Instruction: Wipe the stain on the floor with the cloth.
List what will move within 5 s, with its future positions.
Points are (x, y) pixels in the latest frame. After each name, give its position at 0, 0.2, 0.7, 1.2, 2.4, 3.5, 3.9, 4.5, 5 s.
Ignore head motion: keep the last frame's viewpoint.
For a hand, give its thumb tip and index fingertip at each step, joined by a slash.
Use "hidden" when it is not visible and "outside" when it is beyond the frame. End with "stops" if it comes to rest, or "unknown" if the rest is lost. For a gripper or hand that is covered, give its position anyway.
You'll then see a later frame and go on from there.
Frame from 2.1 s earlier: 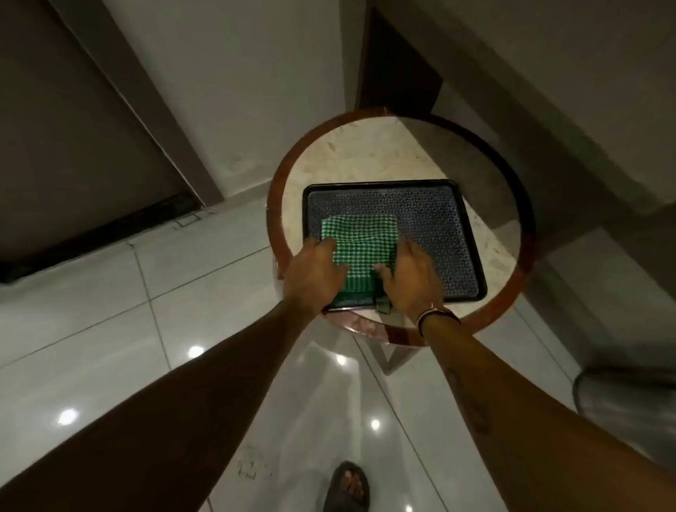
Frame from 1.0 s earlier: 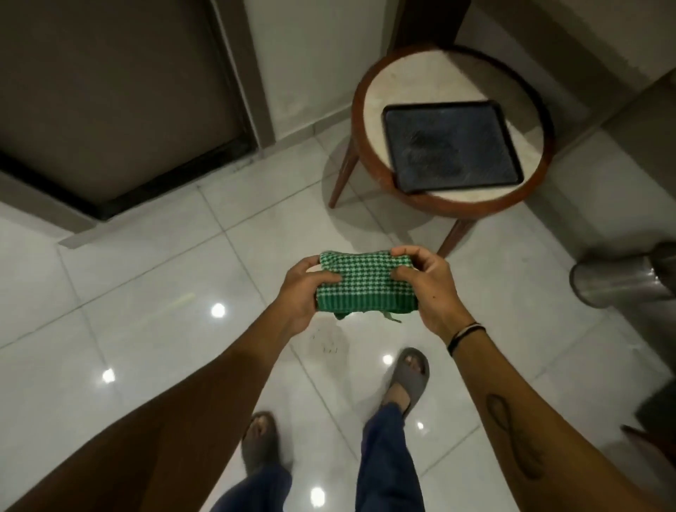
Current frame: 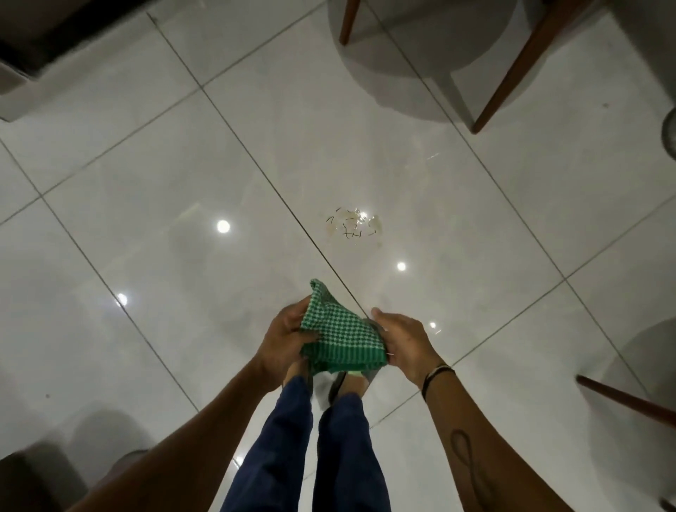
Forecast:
green checkered cloth: (341, 336) (353, 310) (352, 268) (360, 281) (381, 267) (378, 243) (394, 268) (397, 243) (377, 250)
left hand: (323, 339)/(339, 308) (327, 315)/(340, 283) (321, 282)/(312, 251) (319, 283)/(302, 248) (309, 291)/(292, 237) (308, 291)/(287, 236) (310, 292)/(287, 238) (322, 273)/(296, 222) (319, 274)/(295, 223)
right hand: (370, 315)/(369, 321) (382, 315)/(379, 295) (356, 280)/(368, 259) (352, 290)/(360, 266) (370, 269)/(381, 250) (363, 243)/(377, 226) (378, 272)/(388, 253) (381, 247)/(394, 231) (363, 260)/(366, 240)

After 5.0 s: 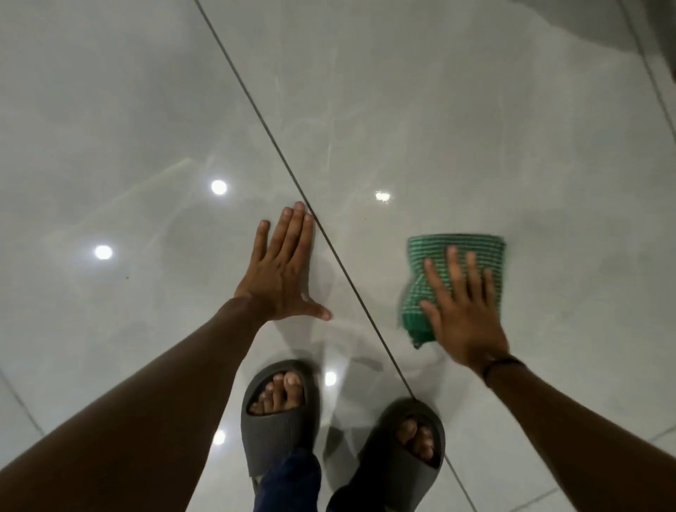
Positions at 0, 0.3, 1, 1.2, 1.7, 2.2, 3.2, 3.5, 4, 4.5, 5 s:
green checkered cloth: (454, 285) (379, 202) (418, 322) (560, 292) (393, 311) (446, 197) (411, 310) (487, 206) (488, 287) (376, 286) (384, 305)
left hand: (341, 319)/(307, 213) (342, 318)/(309, 213) (354, 351)/(328, 243) (350, 342)/(322, 230) (343, 323)/(309, 216) (342, 321)/(310, 215) (340, 320)/(307, 215) (340, 323)/(309, 216) (343, 321)/(309, 215) (342, 317)/(308, 214) (372, 282)/(358, 289)
right hand: (424, 300)/(432, 260) (345, 210)/(363, 167) (388, 330)/(405, 286) (527, 283)/(565, 265) (359, 325)/(378, 281) (405, 193)/(445, 161) (384, 338)/(379, 295) (448, 199)/(484, 170) (448, 299)/(463, 257) (339, 311)/(348, 263) (397, 282)/(409, 266)

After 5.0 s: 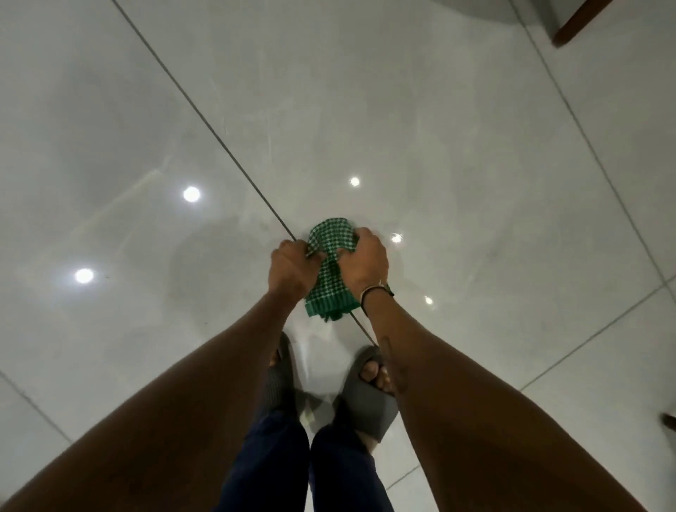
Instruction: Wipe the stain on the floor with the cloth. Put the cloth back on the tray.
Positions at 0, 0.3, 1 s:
green checkered cloth: (334, 268) (364, 163) hidden
left hand: (320, 249)/(311, 258) (321, 89)/(312, 122) unknown
right hand: (342, 247)/(352, 233) (391, 140)/(407, 142) unknown

